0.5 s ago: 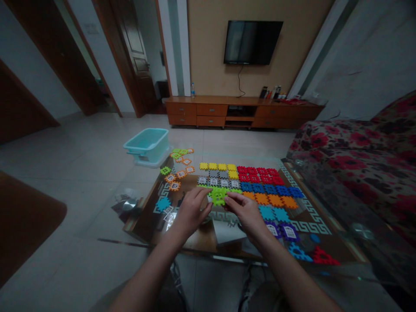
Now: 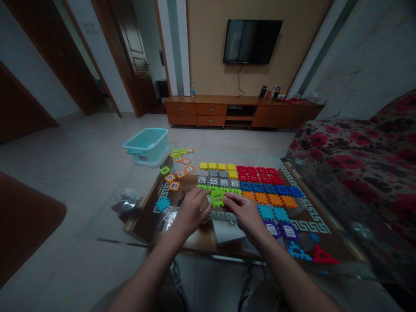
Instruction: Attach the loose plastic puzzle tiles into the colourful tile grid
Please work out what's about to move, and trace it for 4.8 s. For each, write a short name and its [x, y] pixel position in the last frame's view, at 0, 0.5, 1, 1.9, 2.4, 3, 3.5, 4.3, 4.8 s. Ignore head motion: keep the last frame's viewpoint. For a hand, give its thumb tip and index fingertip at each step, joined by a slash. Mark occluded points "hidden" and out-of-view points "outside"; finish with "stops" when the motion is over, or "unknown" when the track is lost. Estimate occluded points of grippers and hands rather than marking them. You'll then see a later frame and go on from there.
lime green square puzzle tile: [217, 197] [216, 197] [217, 197] [217, 200] [216, 201] [216, 201] [216, 202] [228, 206] [235, 208]
left hand: [209, 205]/[212, 194] [208, 204]/[212, 193] [209, 203]/[211, 194] [209, 206]/[211, 196] [208, 208]/[210, 196] [208, 208]/[209, 198] [207, 208]/[209, 198] [220, 211]/[220, 205] [227, 213]/[228, 209]
right hand: [222, 198]/[223, 195] [222, 197]/[221, 196] [222, 197]/[222, 196] [222, 198]/[221, 197] [221, 199]/[220, 197] [221, 199]/[220, 198] [221, 200]/[220, 200] [258, 181]/[252, 182] [264, 180]/[255, 180]

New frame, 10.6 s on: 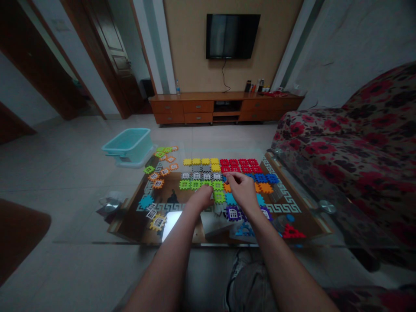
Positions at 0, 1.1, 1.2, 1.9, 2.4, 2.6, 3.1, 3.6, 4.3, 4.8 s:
left hand: [213, 201]/[214, 196] [192, 191]/[192, 190] [187, 189]/[186, 188] [152, 172]/[150, 171] [153, 170]/[150, 168] [153, 171]/[150, 169] [154, 168]/[151, 162] [164, 164]/[159, 157] unknown
right hand: [228, 174]/[223, 175] [209, 194]/[205, 198] [205, 200]/[203, 204] [186, 225]/[187, 229] [181, 227]/[181, 229] [180, 229]/[180, 230] stops

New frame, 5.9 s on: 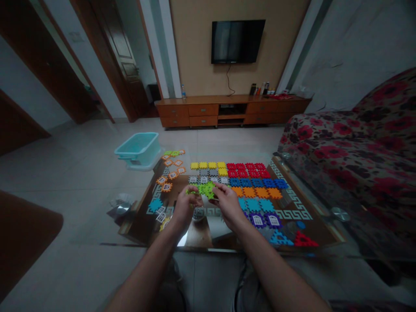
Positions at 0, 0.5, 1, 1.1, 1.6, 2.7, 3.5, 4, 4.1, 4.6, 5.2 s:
lime green lattice puzzle piece: [192, 190] [195, 186] [204, 190] [206, 190] hidden hidden hidden hidden hidden hidden hidden
left hand: [197, 201]/[197, 191] [202, 189]/[197, 186] [207, 189]/[209, 185] [208, 189]/[211, 185] [211, 195]/[209, 184] [207, 191]/[208, 191] [206, 194]/[203, 194] [208, 196]/[202, 193] [207, 195]/[204, 194] [201, 188]/[203, 185] [203, 189]/[203, 185]
right hand: [212, 187]/[212, 184] [215, 185]/[218, 180] [218, 183]/[220, 179] [217, 184]/[220, 181] [214, 185]/[215, 184] [208, 203]/[205, 189] [208, 204]/[205, 191] [210, 204]/[206, 195] [210, 203]/[207, 195] [216, 190]/[218, 184] [217, 187]/[218, 183]

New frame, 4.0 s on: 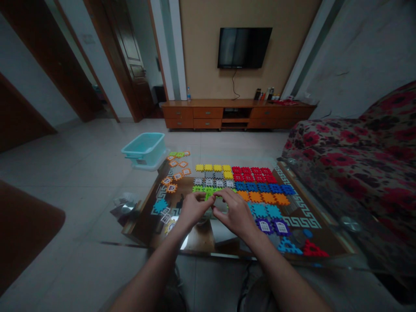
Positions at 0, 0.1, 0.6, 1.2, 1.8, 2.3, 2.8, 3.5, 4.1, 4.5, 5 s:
lime green square puzzle tile: [211, 197] [211, 197] [218, 189] [219, 190] [217, 190] [221, 193] [222, 196] [216, 205] stops
left hand: [215, 199]/[208, 195] [215, 197]/[211, 196] [210, 190]/[211, 188] [212, 191]/[211, 187] [210, 189]/[209, 188] [213, 194]/[212, 190] [215, 198]/[213, 191] [213, 218]/[215, 197] [211, 217]/[214, 199] stops
right hand: [217, 206]/[213, 198] [218, 205]/[214, 197] [225, 193]/[226, 186] [226, 189]/[225, 186] [224, 191]/[223, 188] [227, 189]/[224, 197] unknown

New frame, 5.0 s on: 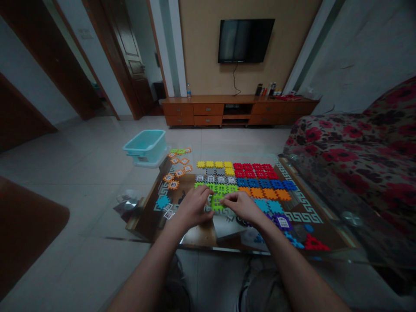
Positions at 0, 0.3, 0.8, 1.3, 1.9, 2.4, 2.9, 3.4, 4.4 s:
left hand: [211, 212]/[214, 197] [211, 212]/[214, 197] [211, 212]/[215, 197] [209, 207]/[212, 196] [209, 207]/[212, 199] [208, 206]/[212, 199] [208, 205]/[210, 199] [213, 204]/[215, 198] [215, 203]/[217, 197]
right hand: [222, 201]/[227, 210] [222, 201]/[227, 210] [222, 201]/[229, 209] [224, 198]/[229, 207] [222, 200]/[230, 209] [221, 201]/[230, 209] [231, 190]/[232, 192] [236, 187]/[238, 186] [236, 189]/[237, 187]

